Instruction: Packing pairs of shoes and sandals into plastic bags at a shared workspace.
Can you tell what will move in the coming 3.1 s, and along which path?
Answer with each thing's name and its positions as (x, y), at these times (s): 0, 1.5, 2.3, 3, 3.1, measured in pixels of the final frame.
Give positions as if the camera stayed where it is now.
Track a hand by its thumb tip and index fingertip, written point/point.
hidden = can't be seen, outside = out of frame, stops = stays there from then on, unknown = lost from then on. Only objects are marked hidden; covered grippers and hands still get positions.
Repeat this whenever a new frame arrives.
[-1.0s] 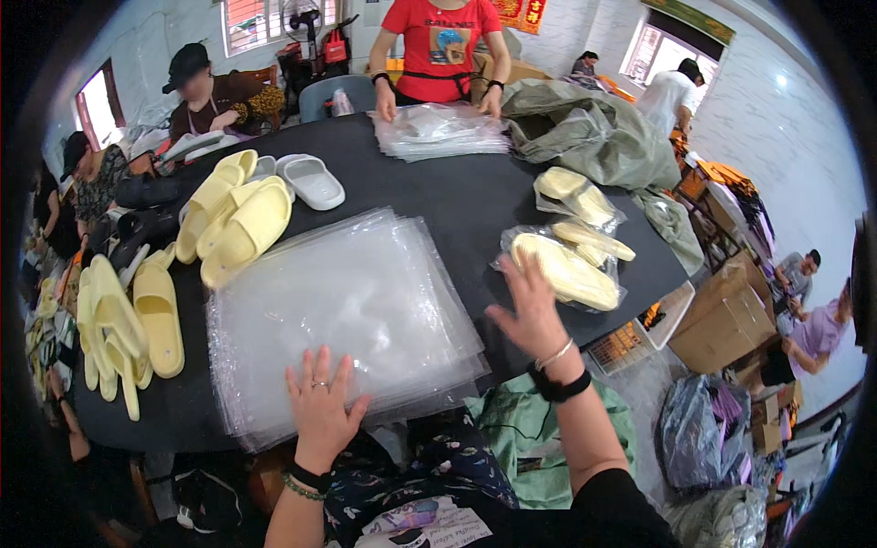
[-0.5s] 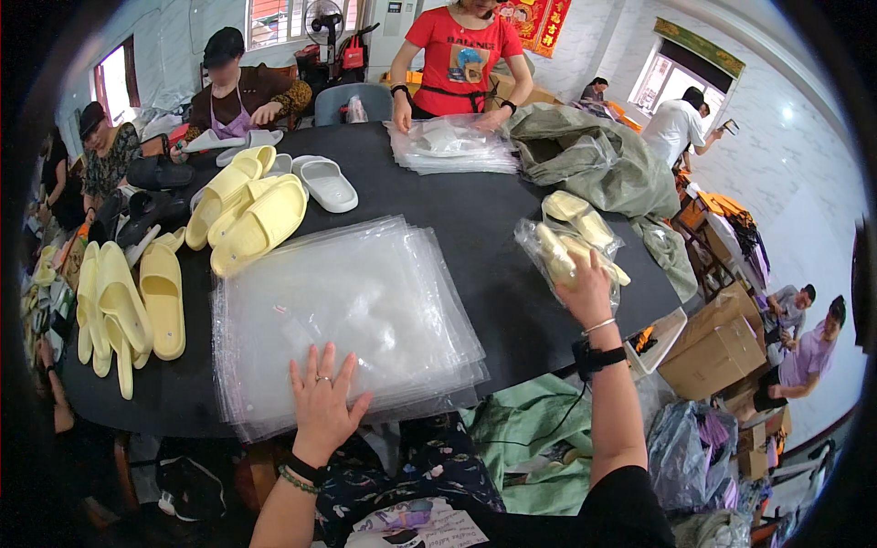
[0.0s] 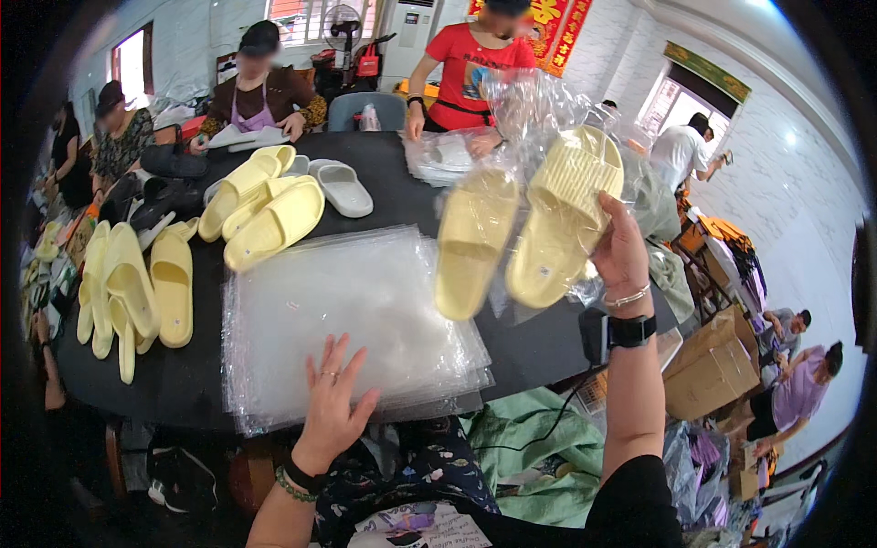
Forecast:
pair of yellow slides in a clear plastic bag: (528, 212) (332, 304) (343, 296) stops
left hand: (377, 391)/(363, 350) (349, 369)/(338, 317) (284, 329)/(262, 296) (301, 312)/(302, 272) (305, 311)/(306, 268)
right hand: (605, 196)/(587, 187) (423, 217)/(437, 208) (456, 222)/(459, 233) (457, 305)/(457, 282) (456, 306)/(456, 281)

